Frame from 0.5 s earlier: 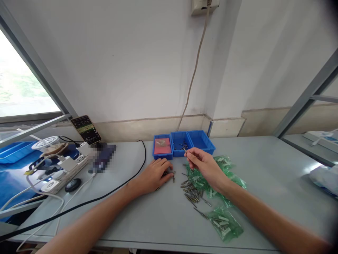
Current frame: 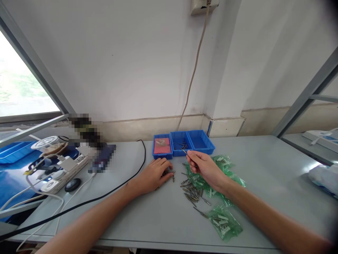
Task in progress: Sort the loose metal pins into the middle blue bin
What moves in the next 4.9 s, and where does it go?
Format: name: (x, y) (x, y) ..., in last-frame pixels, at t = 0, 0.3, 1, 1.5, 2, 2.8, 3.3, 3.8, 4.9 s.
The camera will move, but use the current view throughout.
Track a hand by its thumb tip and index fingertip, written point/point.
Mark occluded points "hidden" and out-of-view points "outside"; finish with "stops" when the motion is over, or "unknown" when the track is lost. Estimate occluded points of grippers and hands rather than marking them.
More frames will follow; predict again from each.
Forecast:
thin metal pin: (174, 179) (174, 179) (174, 179) (174, 179) (174, 179) (174, 179) (173, 179) (175, 176) (182, 158)
left hand: (173, 174)/(172, 171) (173, 174)/(172, 171) (173, 174)/(172, 171) (173, 174)/(172, 171) (172, 173)/(171, 173) (172, 174)/(170, 174) (172, 174)/(170, 174) (173, 174)/(171, 173) (179, 194)/(175, 175)
right hand: (187, 150)/(190, 162) (188, 151)/(189, 160) (189, 148)/(189, 152) (183, 168)/(183, 168) (180, 172)/(179, 171) (179, 178)/(175, 179) (178, 177)/(173, 181) (179, 174)/(178, 179) (185, 159)/(181, 159)

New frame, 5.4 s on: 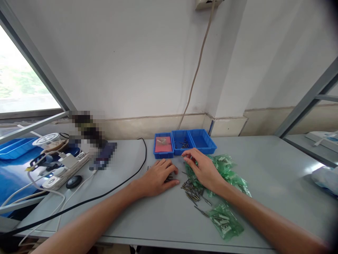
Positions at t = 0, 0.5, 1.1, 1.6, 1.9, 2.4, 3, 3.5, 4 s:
thin metal pin: (184, 156) (185, 156) (187, 154) (187, 149) (187, 153) (187, 150) (187, 152) (185, 151) (191, 149)
left hand: (179, 182)/(177, 175) (178, 179)/(175, 178) (178, 177)/(175, 178) (177, 177)/(176, 175) (176, 176)/(175, 176) (176, 176)/(176, 176) (176, 175)/(176, 176) (177, 176)/(177, 176) (178, 178)/(176, 174)
right hand: (187, 157)/(183, 157) (188, 155)/(184, 155) (185, 154)/(188, 155) (187, 152)/(186, 153) (186, 155)/(187, 156) (189, 152)/(187, 154) (188, 154)/(189, 155) (188, 152)/(187, 155) (192, 149)/(191, 154)

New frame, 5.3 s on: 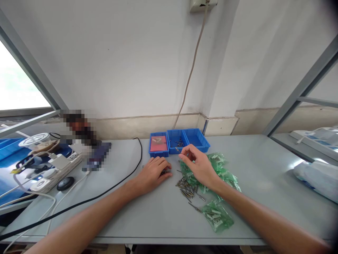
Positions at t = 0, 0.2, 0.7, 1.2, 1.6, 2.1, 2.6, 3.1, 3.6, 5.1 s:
thin metal pin: (181, 153) (181, 145) hidden hidden hidden hidden hidden hidden hidden hidden
thin metal pin: (180, 171) (180, 171) (180, 171) (181, 163) (184, 159) (180, 150) (182, 148) stops
left hand: (172, 175)/(169, 171) (171, 175)/(167, 171) (169, 174)/(168, 174) (171, 175)/(170, 172) (171, 174)/(169, 169) (170, 174)/(171, 171) (169, 172)/(169, 173) (171, 172)/(171, 173) (171, 171)/(169, 174) (167, 166)/(171, 165)

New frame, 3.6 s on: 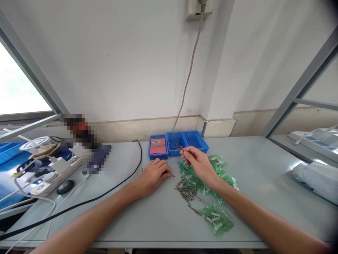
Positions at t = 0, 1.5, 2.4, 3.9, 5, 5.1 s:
left hand: (170, 174)/(169, 176) (167, 168)/(170, 168) (165, 166)/(169, 166) (164, 165)/(165, 166) stops

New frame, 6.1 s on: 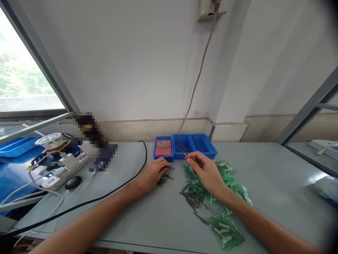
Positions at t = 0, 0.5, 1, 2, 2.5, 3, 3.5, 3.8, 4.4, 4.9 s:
thin metal pin: (185, 155) (185, 157) (185, 156) (185, 155) (187, 155) (184, 157) (187, 154) (185, 157) (191, 149) hidden
left hand: (169, 167)/(172, 168) (169, 168)/(172, 168) (168, 168)/(171, 169) (169, 169)/(171, 170) (169, 167)/(172, 167) (169, 167)/(172, 167) (169, 167)/(171, 168) (169, 167)/(171, 168) (172, 171)/(175, 172) (173, 172)/(177, 172)
right hand: (188, 158)/(187, 160) (188, 159)/(186, 161) (187, 158)/(187, 161) (188, 158)/(187, 160) (189, 155)/(186, 160) (187, 158)/(185, 163) (190, 156)/(189, 158) (189, 158)/(188, 161) (194, 147)/(192, 152) (181, 170)/(180, 173)

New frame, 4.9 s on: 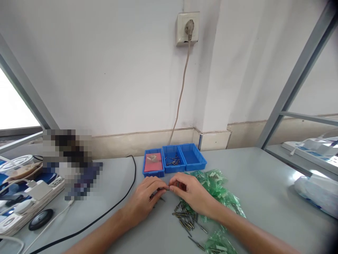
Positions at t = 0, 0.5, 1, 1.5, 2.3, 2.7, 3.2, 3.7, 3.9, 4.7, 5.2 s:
thin metal pin: (168, 188) (168, 189) (168, 189) (170, 186) (171, 175) (172, 174) (172, 174) (174, 171) stops
left hand: (164, 191)/(168, 189) (165, 192)/(168, 190) (165, 192)/(167, 189) (163, 190)/(166, 186) (160, 188)/(164, 183) (160, 188)/(162, 187) (160, 189)/(163, 188) stops
right hand: (171, 187)/(171, 190) (171, 191)/(174, 197) (171, 188)/(173, 195) (174, 184)/(174, 192) (176, 176)/(176, 183) (176, 176)/(176, 181) (175, 176)/(178, 178) (177, 172)/(179, 178) stops

